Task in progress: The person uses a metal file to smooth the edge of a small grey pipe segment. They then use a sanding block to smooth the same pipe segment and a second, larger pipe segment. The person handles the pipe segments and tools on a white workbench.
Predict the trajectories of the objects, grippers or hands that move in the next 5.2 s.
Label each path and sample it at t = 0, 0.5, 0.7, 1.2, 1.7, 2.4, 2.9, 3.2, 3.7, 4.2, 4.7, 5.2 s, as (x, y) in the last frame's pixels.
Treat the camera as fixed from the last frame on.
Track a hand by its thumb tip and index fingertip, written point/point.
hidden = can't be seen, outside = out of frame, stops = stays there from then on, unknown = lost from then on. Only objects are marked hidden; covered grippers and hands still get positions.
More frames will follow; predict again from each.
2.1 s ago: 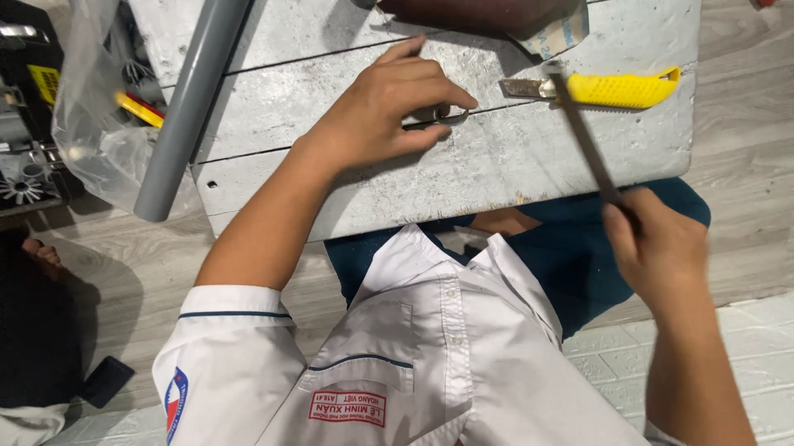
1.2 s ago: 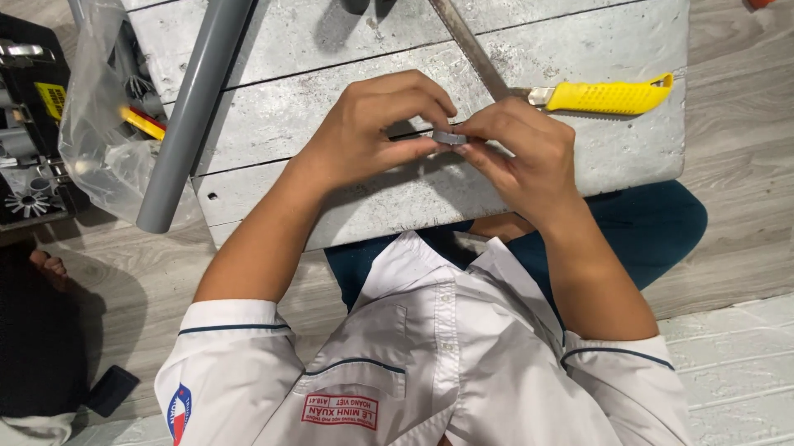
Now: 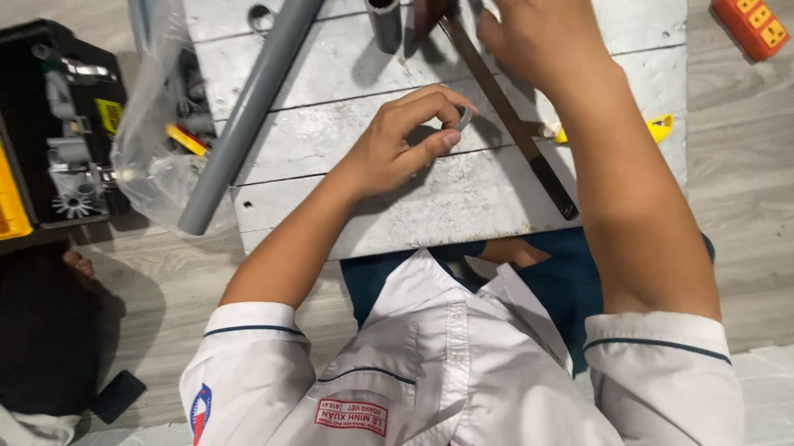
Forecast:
small grey pipe ring: (460, 119) (444, 103) (443, 121) (457, 152) (471, 184) (465, 194) (489, 181) (481, 165) (466, 175) (470, 170) (463, 172) (459, 171)
reddish-brown sandpaper sheet: hidden hidden (549, 93) (486, 125) (526, 102) (584, 189) (510, 175) (513, 171) (499, 216) (492, 221) (462, 229) (454, 209)
left hand: (457, 136)/(449, 138) (440, 129)/(442, 132) (448, 147)/(446, 146) (466, 186)/(463, 190) (462, 203)/(462, 205) (462, 219)/(459, 209) (493, 200)/(489, 153) (488, 183)/(473, 138) (478, 199)/(478, 145) (469, 187)/(466, 148) (467, 189)/(474, 141) (459, 180)/(471, 132)

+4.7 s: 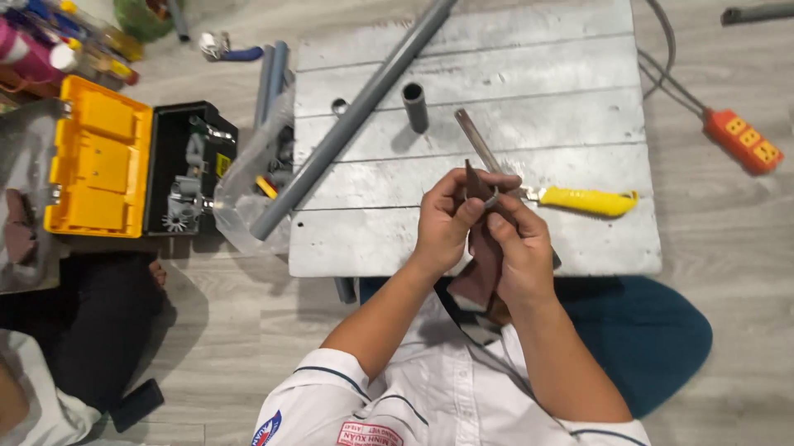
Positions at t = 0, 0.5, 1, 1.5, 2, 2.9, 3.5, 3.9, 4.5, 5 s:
small grey pipe ring: (486, 197) (484, 196) (484, 200) (491, 193) (465, 179) (455, 169) (465, 196) (478, 194) (451, 165) (479, 176)
reddish-brown sandpaper sheet: (481, 238) (475, 224) (477, 231) (490, 238) (478, 226) (469, 177) (466, 161) (466, 161) (461, 151) (548, 154)
left hand: (488, 205)/(497, 180) (482, 197)/(495, 172) (475, 202)/(498, 177) (465, 195)/(503, 164) (446, 182)/(465, 145) (446, 164)/(457, 178) (449, 188)/(463, 216) (470, 205)/(480, 221) (462, 179)/(463, 167) (486, 195)/(485, 177)
right hand: (491, 219)/(486, 207) (491, 210)/(481, 197) (493, 206)/(483, 207) (504, 201)/(502, 221) (476, 198)/(467, 190) (486, 164)/(493, 138) (478, 191)/(480, 183) (490, 185)/(487, 177) (445, 207)/(454, 175) (530, 196)/(538, 179)

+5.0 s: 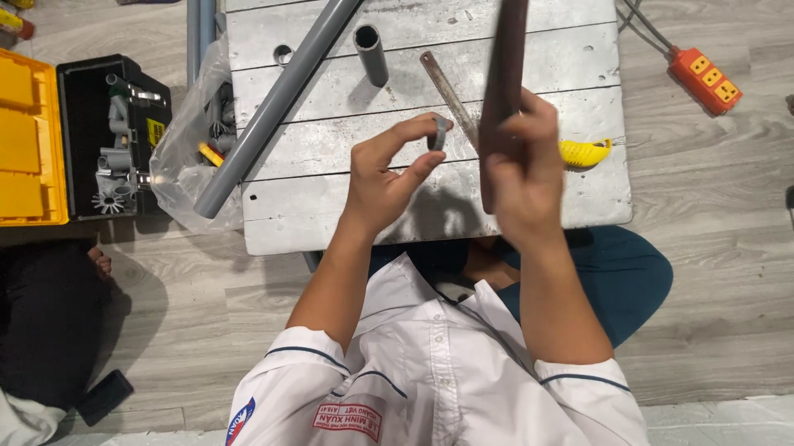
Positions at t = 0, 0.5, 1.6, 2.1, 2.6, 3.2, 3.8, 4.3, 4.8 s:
small grey pipe ring: (437, 134) hidden (461, 180) (468, 184) (468, 178) (474, 167) (458, 187) (458, 190) (461, 173)
reddish-brown sandpaper sheet: (500, 99) (484, 95) (542, 88) (547, 75) (557, 90) (524, 133) (504, 124) (499, 130) (570, 119)
left hand: (445, 155)/(443, 135) (457, 167)/(459, 164) (468, 205)/(463, 192) (473, 206)/(465, 202) (476, 203)/(477, 182) (480, 187)/(478, 160) (469, 205)/(466, 170) (476, 210)/(472, 168) (469, 193)/(466, 175)
right hand: (492, 151)/(499, 131) (459, 157)/(464, 159) (496, 146)/(507, 154) (496, 133)/(512, 139) (508, 157)/(514, 155) (477, 187)/(486, 171) (482, 199)/(478, 186) (481, 200)/(478, 198) (539, 175)/(544, 170)

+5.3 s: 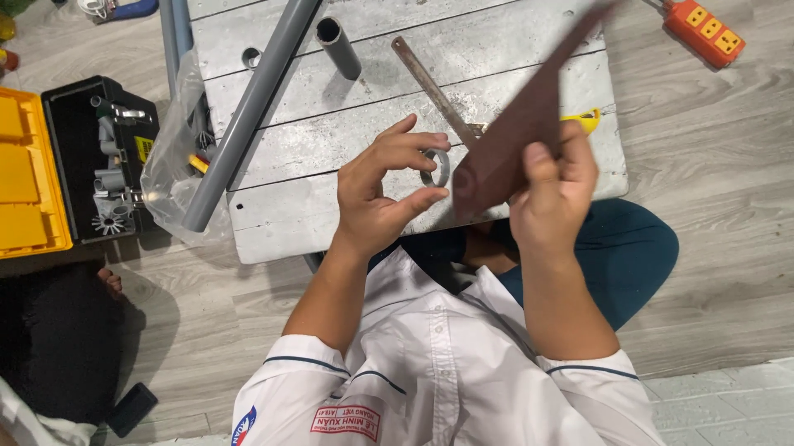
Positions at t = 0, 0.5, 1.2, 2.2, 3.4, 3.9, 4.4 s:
small grey pipe ring: (434, 167) (442, 153) (434, 147) (441, 166) (446, 166) hidden hidden
reddish-brown sandpaper sheet: (521, 130) (492, 140) (496, 96) (491, 111) (505, 121) (414, 128) (419, 181)
left hand: (453, 187)/(440, 166) (452, 173)/(454, 147) (449, 162)/(442, 136) (440, 171)/(439, 157) (451, 191)/(450, 187) (436, 189)/(437, 175) (431, 188)/(452, 153)
right hand: (541, 146)/(538, 144) (465, 182)/(489, 178) (477, 149)/(480, 146) (451, 167)/(481, 160) (493, 164)/(508, 158) (453, 182)/(439, 163) (459, 191)/(442, 170)

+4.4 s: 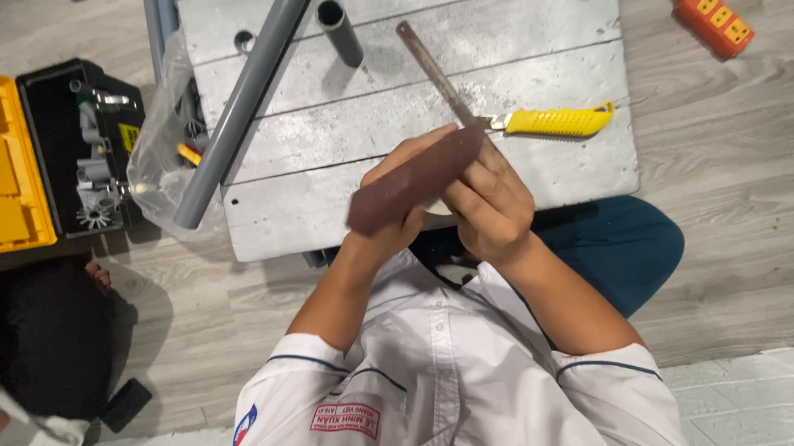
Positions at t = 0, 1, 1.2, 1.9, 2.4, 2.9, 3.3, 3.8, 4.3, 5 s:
small grey pipe ring: hidden hidden (435, 168) (454, 141) (457, 159) (462, 161) (460, 176) hidden hidden hidden
reddish-brown sandpaper sheet: (418, 177) (407, 186) (456, 121) (496, 113) (502, 108) (516, 109) (501, 120) (516, 123) (510, 126) (524, 122)
left hand: (430, 184)/(451, 147) (420, 175)/(449, 177) (432, 180)/(446, 182) (455, 169)/(452, 168) (467, 177)/(461, 179) (464, 181)/(462, 185) (470, 185)/(471, 186) (478, 192)/(466, 200) (481, 184)/(466, 198) (484, 189)/(472, 206)
right hand: (460, 188)/(441, 165) (461, 184)/(441, 167) (490, 161)/(458, 138) (515, 152)/(507, 131) (485, 171)/(493, 163) (483, 172)/(500, 182) (476, 180)/(490, 184) (494, 186)/(490, 196) (502, 182)/(502, 196) (507, 171)/(501, 184)

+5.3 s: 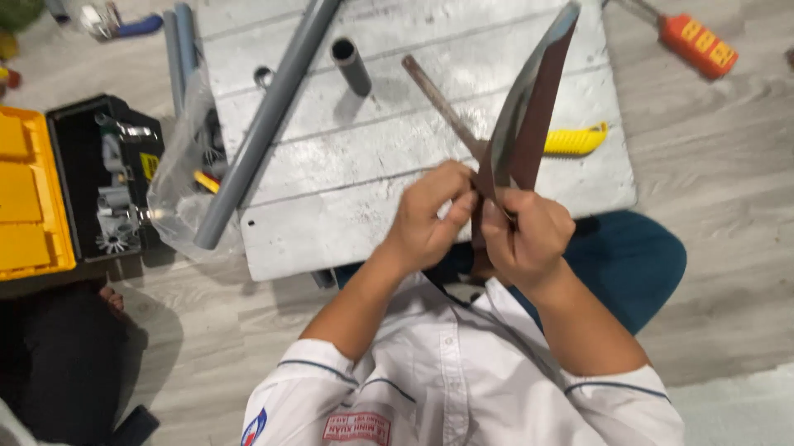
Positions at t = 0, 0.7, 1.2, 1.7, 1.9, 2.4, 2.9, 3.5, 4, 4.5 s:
reddish-brown sandpaper sheet: (519, 142) (492, 115) (502, 99) (503, 104) (497, 120) (574, 106) (496, 137) (518, 116) (514, 115) (502, 112)
left hand: (478, 193)/(468, 212) (466, 189)/(459, 206) (474, 177)/(457, 198) (466, 173)/(460, 192) (446, 153)/(441, 171) (388, 186)/(401, 207) (440, 209)/(438, 225) (463, 205)/(451, 222) (465, 205)/(454, 223) (448, 198)/(440, 217)
right hand: (489, 192)/(492, 201) (480, 187)/(486, 173) (488, 177)/(492, 170) (486, 172)/(496, 161) (484, 185)/(500, 176) (535, 192)/(566, 182) (466, 222)/(477, 217) (480, 197)/(481, 184) (481, 189)/(491, 180) (473, 195)/(481, 187)

